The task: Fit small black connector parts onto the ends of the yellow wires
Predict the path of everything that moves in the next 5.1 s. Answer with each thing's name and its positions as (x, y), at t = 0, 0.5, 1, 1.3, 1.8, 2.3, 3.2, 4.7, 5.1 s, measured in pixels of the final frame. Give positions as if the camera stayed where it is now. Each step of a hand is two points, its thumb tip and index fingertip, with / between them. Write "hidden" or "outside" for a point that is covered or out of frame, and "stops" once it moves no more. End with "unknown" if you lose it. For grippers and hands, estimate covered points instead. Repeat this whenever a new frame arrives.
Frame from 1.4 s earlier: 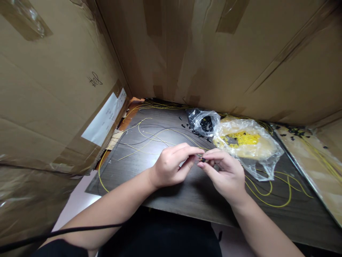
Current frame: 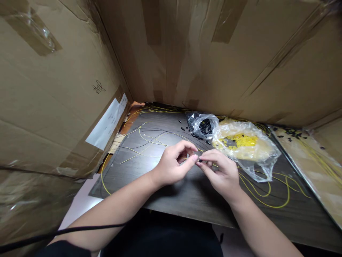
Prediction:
small black connector: (200, 161) (198, 161) (199, 159) (198, 158) (199, 159) (199, 159) (197, 152) (200, 156) (201, 158)
left hand: (197, 160)/(196, 154) (195, 158)/(193, 165) (196, 159)/(194, 163) (197, 159)/(196, 163) (196, 160)/(197, 163) (198, 162)/(197, 164) (194, 155)/(196, 155) (195, 164)/(199, 152) (194, 161)/(199, 157)
right hand: (199, 164)/(199, 161) (198, 163)/(198, 161) (199, 161)/(199, 159) (199, 161)/(199, 160) (200, 162)/(200, 161) (200, 163)/(198, 161) (200, 156)/(195, 152) (200, 160)/(199, 156) (201, 160)/(199, 157)

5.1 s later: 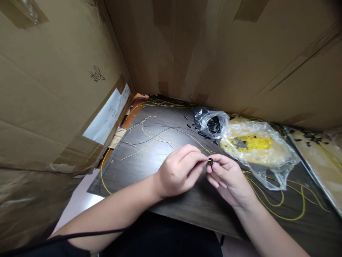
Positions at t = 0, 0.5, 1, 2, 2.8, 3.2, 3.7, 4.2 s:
small black connector: (211, 162) (208, 163) (207, 164) (208, 157) (207, 156) (206, 154) (207, 152) (204, 152)
left hand: (203, 166)/(209, 162) (201, 164)/(206, 163) (203, 164)/(206, 164) (203, 162)/(205, 162) (202, 162)/(204, 161) (201, 161)/(203, 160) (203, 160)/(202, 158) (203, 158)/(203, 158)
right hand: (211, 165)/(208, 161) (208, 167)/(207, 160) (206, 169)/(206, 161) (209, 162)/(207, 156) (210, 162)/(206, 155) (211, 163)/(204, 153) (213, 160)/(207, 148) (210, 161)/(203, 151)

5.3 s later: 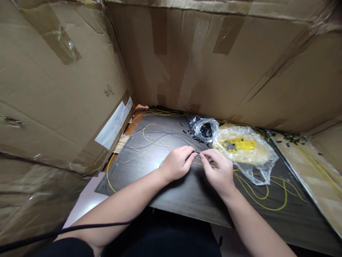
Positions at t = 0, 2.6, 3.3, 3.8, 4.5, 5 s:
yellow and black wire pair: (165, 146) (208, 164) (191, 157) (200, 157) (188, 160) (190, 172)
left hand: (196, 156)/(194, 159) (176, 154)/(172, 155) (184, 157)/(178, 158) (196, 169)/(191, 165) (194, 149)/(193, 147) (195, 149)/(194, 149)
right hand: (202, 156)/(200, 157) (275, 157)/(274, 151) (197, 159)/(196, 161) (204, 148)/(201, 152) (187, 164)/(187, 170) (188, 162)/(189, 168)

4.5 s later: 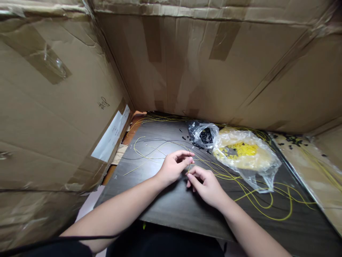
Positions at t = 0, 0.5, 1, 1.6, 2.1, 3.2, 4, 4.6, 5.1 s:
yellow and black wire pair: (189, 171) (191, 184) (191, 171) (191, 167) (192, 171) (192, 168) (193, 174) (192, 178) (203, 193)
left hand: (194, 160)/(194, 156) (196, 161)/(195, 159) (195, 159)/(193, 157) (196, 163)/(194, 159) (196, 163)/(194, 159) (196, 165)/(193, 160) (196, 164)/(193, 160) (198, 168)/(195, 161) (198, 167)/(194, 161)
right hand: (188, 175)/(188, 181) (189, 174)/(191, 180) (195, 171)/(192, 173) (190, 177)/(192, 184) (190, 178)/(191, 184) (193, 174)/(191, 178) (194, 182)/(200, 189) (194, 189)/(195, 195) (194, 175)/(193, 178)

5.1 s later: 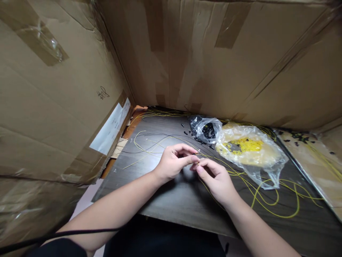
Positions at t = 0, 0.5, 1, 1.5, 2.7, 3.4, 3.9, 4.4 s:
small black connector: (198, 156) (199, 158) (200, 161) (200, 161) (203, 166) (200, 162) stops
yellow and black wire pair: (206, 186) (214, 202) (215, 199) (201, 181) (207, 203) stops
left hand: (201, 159)/(196, 154) (202, 163)/(198, 155) (202, 166)/(199, 158) (203, 166)/(200, 159) (206, 174)/(204, 165) (204, 169)/(200, 161) (203, 168)/(199, 161) (203, 172)/(200, 163)
right hand: (197, 168)/(195, 171) (194, 173)/(199, 182) (202, 169)/(200, 176) (203, 173)/(206, 173) (208, 169)/(208, 168) (199, 172)/(198, 175) (199, 175)/(200, 181) (199, 173)/(199, 179)

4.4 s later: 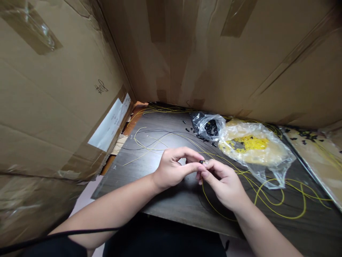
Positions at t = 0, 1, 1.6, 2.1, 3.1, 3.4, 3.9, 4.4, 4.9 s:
small black connector: (202, 162) (204, 165) (206, 164) (207, 165) (203, 156) (203, 156) (206, 160) (209, 165) (210, 166)
left hand: (206, 170)/(203, 161) (206, 172)/(205, 166) (208, 170)/(207, 162) (209, 169)/(208, 162) (204, 160)/(204, 155) (204, 161)/(205, 155) (206, 166)/(207, 158) (209, 171)/(211, 160) (209, 172)/(212, 158)
right hand: (201, 171)/(200, 177) (200, 170)/(200, 176) (213, 169)/(211, 163) (212, 171)/(212, 164) (203, 173)/(204, 181) (205, 174)/(205, 182) (201, 174)/(199, 180) (219, 170)/(218, 164) (217, 170)/(217, 163)

